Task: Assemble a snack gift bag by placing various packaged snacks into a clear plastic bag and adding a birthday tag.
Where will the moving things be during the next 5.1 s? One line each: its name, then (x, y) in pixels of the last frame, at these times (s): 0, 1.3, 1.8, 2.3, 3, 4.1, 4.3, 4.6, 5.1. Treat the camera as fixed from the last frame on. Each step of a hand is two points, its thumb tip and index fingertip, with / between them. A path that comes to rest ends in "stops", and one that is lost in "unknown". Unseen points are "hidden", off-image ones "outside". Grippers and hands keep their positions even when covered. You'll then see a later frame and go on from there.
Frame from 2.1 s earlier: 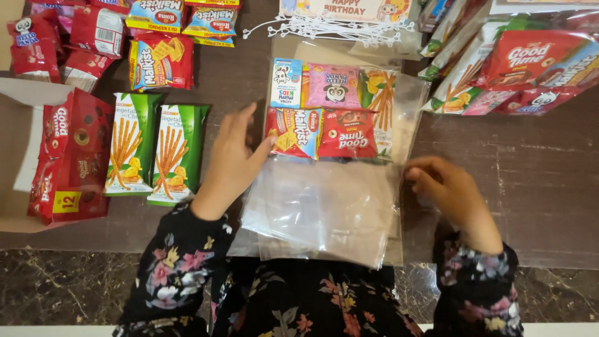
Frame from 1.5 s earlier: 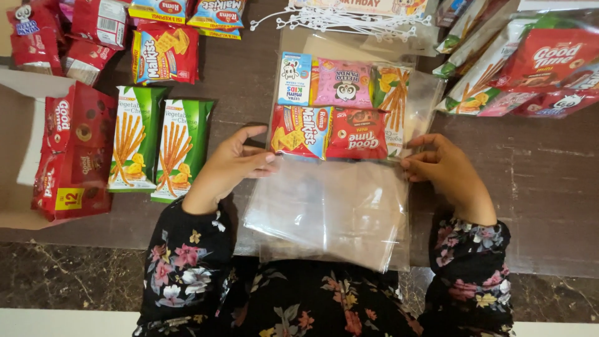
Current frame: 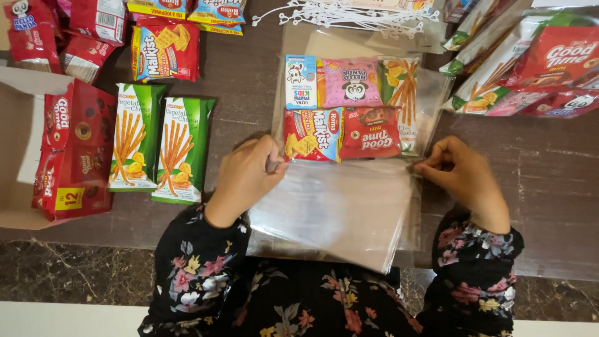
Happy Birthday header card: outside outside outside outside outside outside outside outside (497, 30)
left hand: (283, 167)/(270, 162) (338, 103)/(338, 73) (350, 104)/(346, 64) (359, 116)/(344, 65) (363, 109)/(346, 61) (364, 112)/(350, 63) (366, 114)/(351, 64) (368, 110)/(351, 58) (393, 87)/(414, 76)
right hand: (419, 170)/(432, 162) (376, 100)/(373, 77) (352, 104)/(345, 66) (357, 108)/(364, 62) outside outside outside (441, 1)/outside (476, 98)/(506, 89)

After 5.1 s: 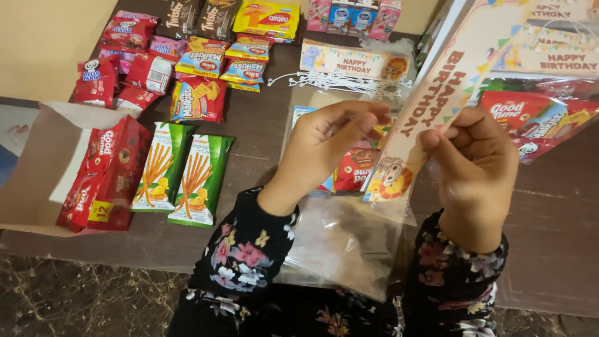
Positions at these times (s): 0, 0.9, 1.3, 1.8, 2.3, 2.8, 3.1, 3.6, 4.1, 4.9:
Happy Birthday header card: (438, 89) (495, 77) (472, 105) (444, 112) (454, 125) (445, 139) (430, 138) (421, 139) (416, 141) (411, 148)
left hand: (372, 118)/(386, 114) (404, 154)/(391, 155) (397, 157)/(389, 156) (397, 150)/(387, 152) (402, 162)/(388, 161) (393, 163)/(388, 157) (394, 150)/(384, 146) (399, 152)/(381, 156) (403, 153)/(380, 159) (403, 151)/(385, 158)
right hand: (431, 132)/(450, 125) (419, 144)/(435, 128) (429, 153)/(446, 151) (422, 156)/(442, 163) (420, 158)/(434, 156) (425, 156)/(423, 152) (415, 155)/(415, 158) (409, 166)/(412, 153) (416, 150)/(429, 147) (423, 149)/(440, 139)

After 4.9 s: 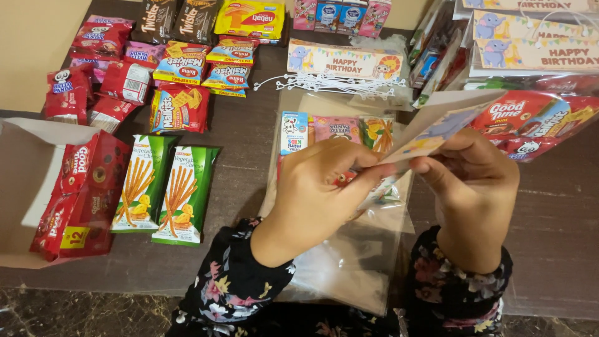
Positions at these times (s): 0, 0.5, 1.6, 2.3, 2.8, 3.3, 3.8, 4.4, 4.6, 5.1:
Happy Birthday header card: (398, 164) (387, 184) (387, 199) (405, 195) (402, 196) (400, 192) (400, 186) (398, 164) (406, 158) (414, 144)
left hand: (390, 167)/(372, 174) (401, 181)/(384, 152) (403, 183)/(394, 159) (384, 187)/(398, 190) (391, 193)/(399, 189) (387, 183)/(399, 176) (396, 189)/(385, 175) (386, 164)/(375, 169) (391, 176)/(379, 167) (385, 167)/(366, 173)
right hand: (412, 160)/(430, 149) (407, 168)/(408, 155) (411, 174)/(412, 174) (427, 194)/(422, 180) (430, 191)/(427, 182) (436, 186)/(436, 175) (441, 163)/(448, 155) (405, 167)/(417, 175) (413, 159)/(430, 170) (401, 167)/(409, 182)

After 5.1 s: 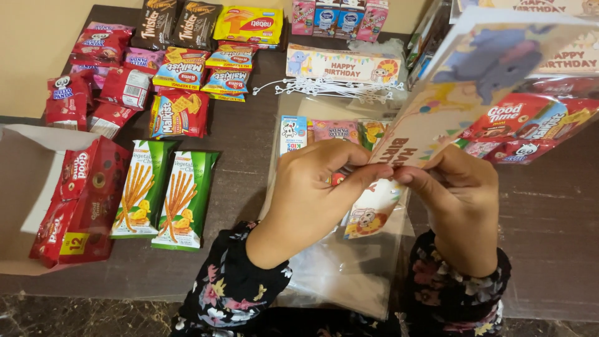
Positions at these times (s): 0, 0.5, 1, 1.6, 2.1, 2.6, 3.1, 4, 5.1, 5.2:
Happy Birthday header card: (412, 145) (446, 111) (451, 116) (458, 81) (436, 57) (399, 48) (250, 101) (228, 161) hidden hidden
left hand: (383, 169)/(365, 174) (393, 182)/(366, 188) (390, 166)/(363, 177) (388, 171)/(357, 181) (386, 162)/(348, 180) (375, 152)/(342, 175) (316, 137)/(330, 92) (120, 100)/(174, 65) unknown
right hand: (399, 168)/(408, 183) (406, 172)/(406, 156) (407, 161)/(409, 171) (405, 160)/(407, 171) (402, 158)/(402, 173) (392, 164)/(381, 180) (355, 214)/(368, 216) (341, 232)/(363, 229) (345, 71)/(346, 72) (319, 65)/(316, 63)

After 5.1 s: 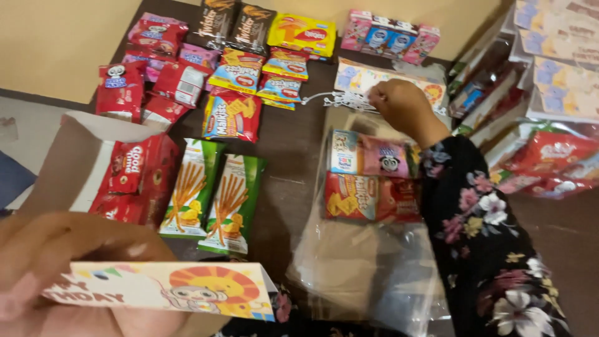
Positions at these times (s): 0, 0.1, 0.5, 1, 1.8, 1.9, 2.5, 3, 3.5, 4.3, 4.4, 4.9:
Happy Birthday header card: hidden hidden hidden (127, 290) (435, 178) (432, 190) (198, 234) (376, 161) (461, 156) (470, 155) (471, 155) (488, 149)
white plastic handle cord: hidden hidden (320, 102) (407, 60) (443, 250) (442, 251) (321, 237) (368, 247) (445, 258) (486, 178) (489, 179) (481, 183)
right hand: (372, 100)/(372, 100) (346, 92)/(343, 89) (336, 97)/(335, 100) (434, 25)/(438, 23) (413, 201)/(411, 213) (417, 194)/(416, 207) (379, 125)/(365, 124) (399, 117)/(383, 112) (496, 180)/(492, 182) (491, 174)/(508, 172) (500, 178)/(505, 175) (500, 176)/(498, 189)

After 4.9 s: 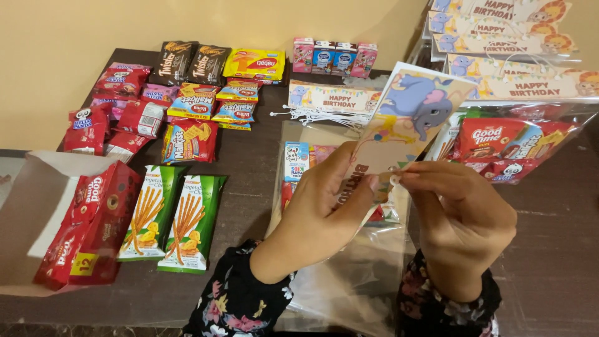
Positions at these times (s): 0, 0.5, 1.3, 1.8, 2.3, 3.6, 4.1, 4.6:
Happy Birthday header card: (388, 150) (397, 157) (398, 158) (399, 163) (403, 173) (307, 80) (361, 102) (389, 109)
white plastic handle cord: (397, 180) (400, 189) (413, 188) (410, 190) (403, 190) (397, 91) (487, 95) (498, 112)
left hand: (376, 178)/(389, 153) (379, 179)/(391, 165) (382, 185)/(378, 163) (382, 182)/(377, 169) (391, 184)/(378, 182) (300, 140)/(304, 131) (351, 165)/(343, 165) (369, 177)/(362, 175)
right hand: (411, 172)/(410, 184) (406, 187)/(433, 183) (400, 180)/(431, 189) (397, 189)/(431, 179) (407, 187)/(448, 189) (438, 158)/(428, 162) (425, 166)/(435, 163) (418, 177)/(433, 175)

